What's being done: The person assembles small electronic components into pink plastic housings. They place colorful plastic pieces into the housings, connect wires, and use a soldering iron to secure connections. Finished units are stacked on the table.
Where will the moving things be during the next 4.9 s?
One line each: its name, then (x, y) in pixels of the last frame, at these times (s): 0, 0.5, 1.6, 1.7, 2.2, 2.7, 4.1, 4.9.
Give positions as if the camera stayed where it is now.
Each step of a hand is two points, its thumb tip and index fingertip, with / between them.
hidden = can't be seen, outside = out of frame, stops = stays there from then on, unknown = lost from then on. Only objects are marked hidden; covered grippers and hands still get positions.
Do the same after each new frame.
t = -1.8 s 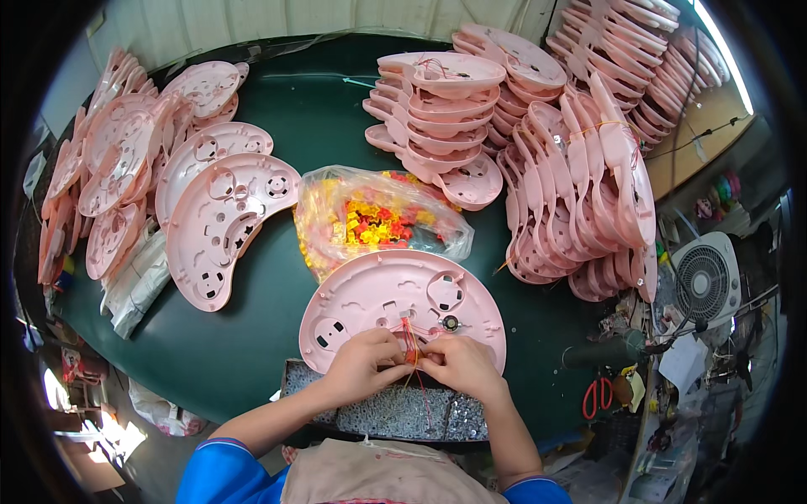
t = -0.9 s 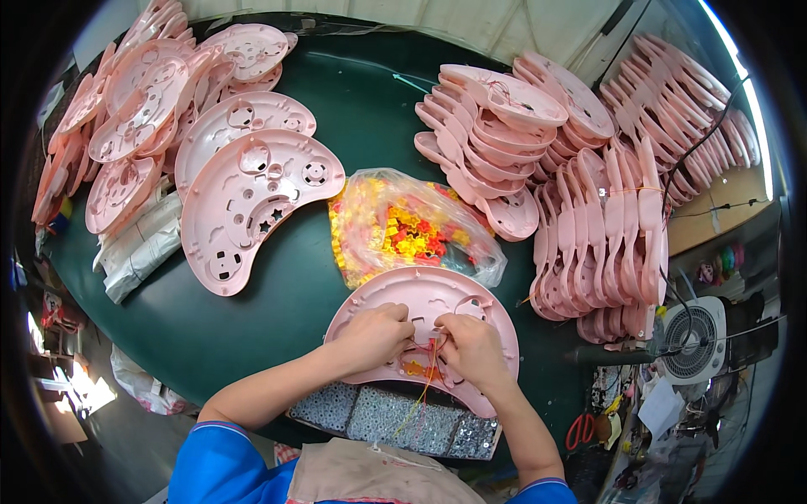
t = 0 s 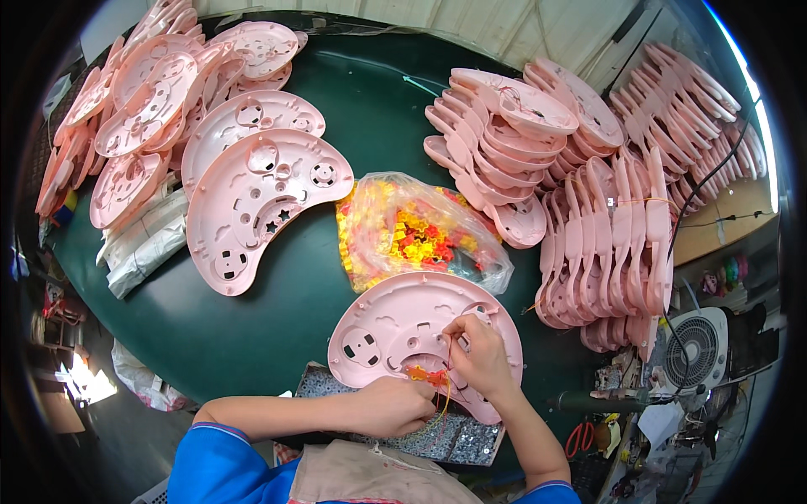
pink crescent plastic housing: (426, 326) (426, 326) (426, 326) (426, 326) (426, 326) (438, 332) (458, 71) (458, 71)
pink crescent plastic housing: (258, 192) (258, 192) (258, 192) (258, 192) (258, 192) (258, 192) (442, 297) (434, 332)
left hand: (419, 426)/(420, 418) (421, 409)/(418, 402) (405, 348)/(402, 344) (401, 350)/(397, 346) (430, 348)/(434, 340) (352, 322)/(358, 292) (391, 361)/(414, 351) (419, 256)/(421, 248)
right hand: (450, 338)/(453, 331) (445, 342)/(440, 334) (477, 366)/(477, 359) (476, 364)/(474, 359) (451, 362)/(452, 357) (497, 362)/(510, 341) (521, 212)/(516, 205) (456, 322)/(458, 310)

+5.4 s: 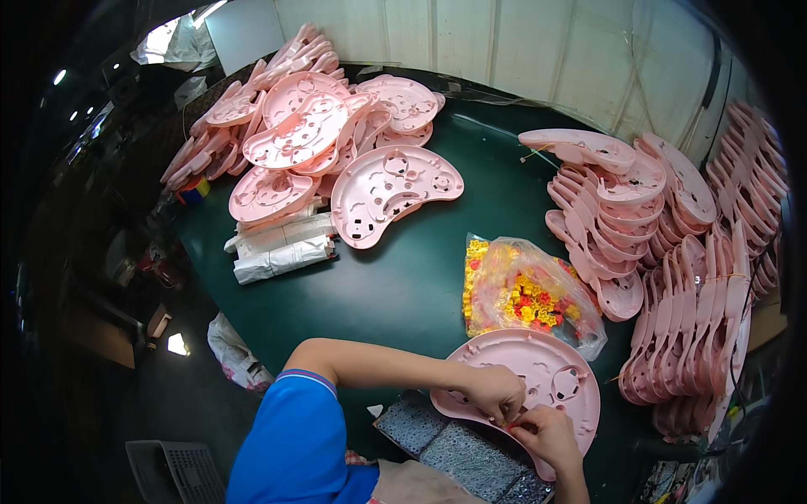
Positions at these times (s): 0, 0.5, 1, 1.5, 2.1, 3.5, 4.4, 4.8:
left hand: (494, 425)/(501, 422) (497, 420)/(498, 416) (495, 403)/(498, 398) (462, 444)/(461, 438) (419, 457)/(422, 444) (454, 480)/(457, 473) (454, 479)/(469, 479) (462, 471)/(474, 467)
right hand: (511, 432)/(516, 425) (538, 432)/(545, 435) (538, 427)/(545, 431) (501, 451)/(503, 441) (469, 474)/(474, 473) (523, 429)/(524, 426) (522, 423)/(526, 423) (500, 459)/(506, 454)

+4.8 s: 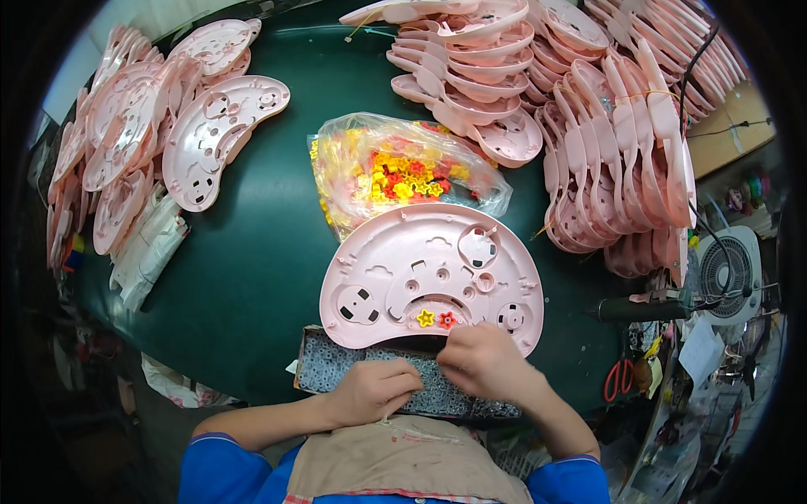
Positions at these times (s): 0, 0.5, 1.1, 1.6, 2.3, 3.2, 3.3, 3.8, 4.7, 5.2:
white paper wrapper: (156, 263) (156, 263) (156, 263) (157, 258) (255, 311) (239, 294) (247, 297) (150, 307) (149, 357) hidden
left hand: (412, 397)/(420, 389) (418, 400)/(415, 396) (413, 405)/(408, 390) (171, 273)/(147, 260) (237, 294)/(273, 291) (247, 308)/(222, 285) (265, 314)/(247, 291) (126, 269)/(115, 258) (145, 364)/(131, 363) (253, 366)/(242, 358)
right hand: (446, 367)/(449, 359) (452, 362)/(449, 353) (433, 326)/(438, 320) (436, 316)/(443, 310) (304, 326)/(290, 316) (342, 401)/(340, 393) (357, 399)/(356, 390) (392, 382)/(393, 374) (402, 356)/(407, 355) (429, 352)/(426, 349)

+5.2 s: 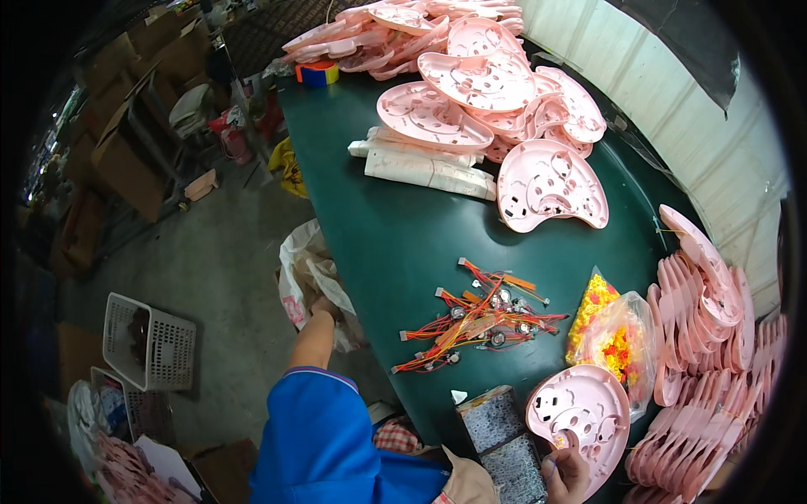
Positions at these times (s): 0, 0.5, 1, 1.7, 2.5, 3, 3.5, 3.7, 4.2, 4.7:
bunch of red and orange wire harnesses: (479, 320) (479, 320) (479, 320) (491, 321) (460, 303) (485, 311) (471, 292) (468, 292) (454, 293) (497, 319)
left hand: (334, 318)/(331, 303) (315, 282)/(315, 275) (340, 283)/(342, 289) (453, 284)/(443, 288) (398, 218)/(398, 196) (467, 267)/(462, 264) (462, 182)/(461, 169) (436, 209)/(437, 186) (394, 282)/(408, 256) (483, 282)/(483, 265)
right hand: (543, 459)/(544, 457) (488, 405)/(490, 398) (504, 441)/(512, 424) (539, 459)/(547, 448) (545, 461)/(552, 453) (546, 462)/(553, 454) (546, 467)/(552, 460) (549, 471)/(555, 464) (545, 467)/(550, 461) (498, 386)/(510, 359)

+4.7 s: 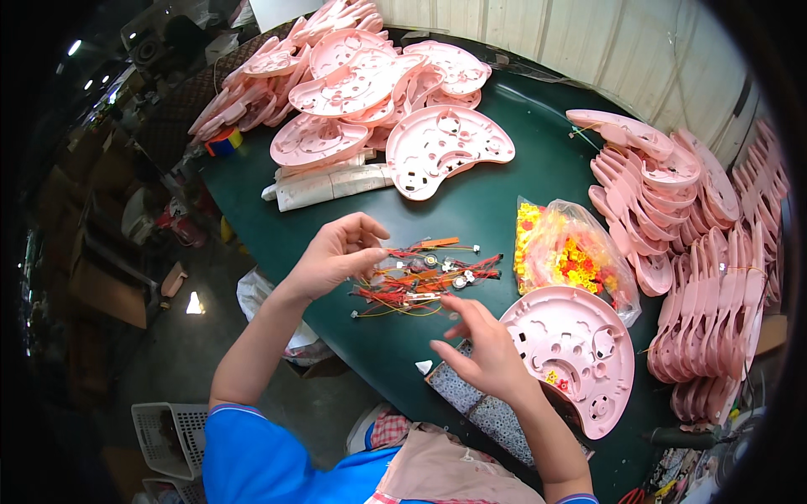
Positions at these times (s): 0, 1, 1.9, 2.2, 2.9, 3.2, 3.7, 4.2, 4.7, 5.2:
bunch of red and orange wire harnesses: (416, 280) (425, 298) (424, 279) (473, 286) (490, 255) (479, 261) (464, 266) (458, 272) (451, 259) (459, 263)
left hand: (385, 252)/(384, 239) (355, 277)/(346, 249) (346, 256)/(342, 232) (322, 241)/(317, 223) (417, 284)/(417, 247) (423, 266)/(427, 241) (436, 282)/(423, 226) (436, 259)/(438, 252) (421, 199)/(420, 201) (447, 211)/(443, 213)
right hand: (444, 341)/(445, 311) (454, 350)/(468, 339) (486, 269)/(487, 256) (549, 246)/(549, 228) (586, 217)/(586, 203) (539, 239)/(539, 226) (562, 271)/(563, 269) (547, 276)/(548, 271) (544, 268)/(543, 261) (538, 248)/(536, 244)

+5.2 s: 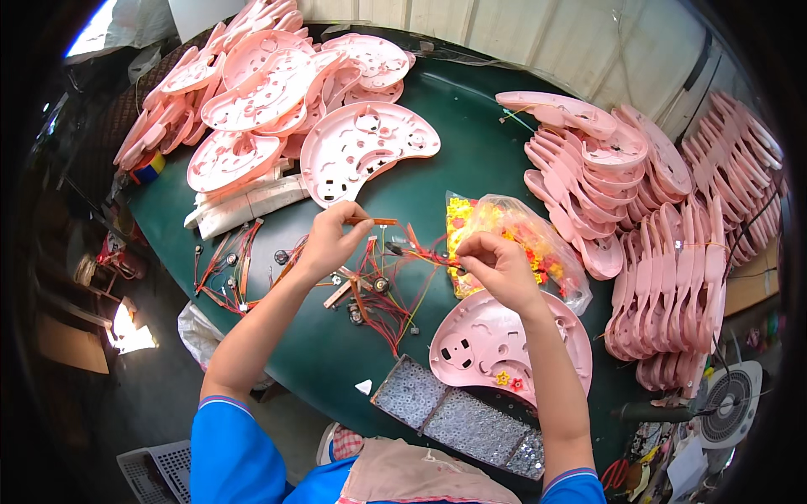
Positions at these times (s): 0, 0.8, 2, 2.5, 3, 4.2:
bunch of red and orange wire harnesses: (385, 277) (410, 273) (408, 285) (379, 298) (375, 283) (382, 284)
left hand: (366, 223)/(362, 225) (393, 233)/(389, 229) (411, 228)/(422, 250) (355, 255)/(357, 271) (365, 314)/(366, 323) (393, 321)/(384, 316)
right hand: (467, 253)/(465, 248) (492, 247)/(490, 241) (435, 298)/(429, 254) (404, 323)/(402, 303) (411, 307)/(412, 302) (424, 329)/(424, 314)

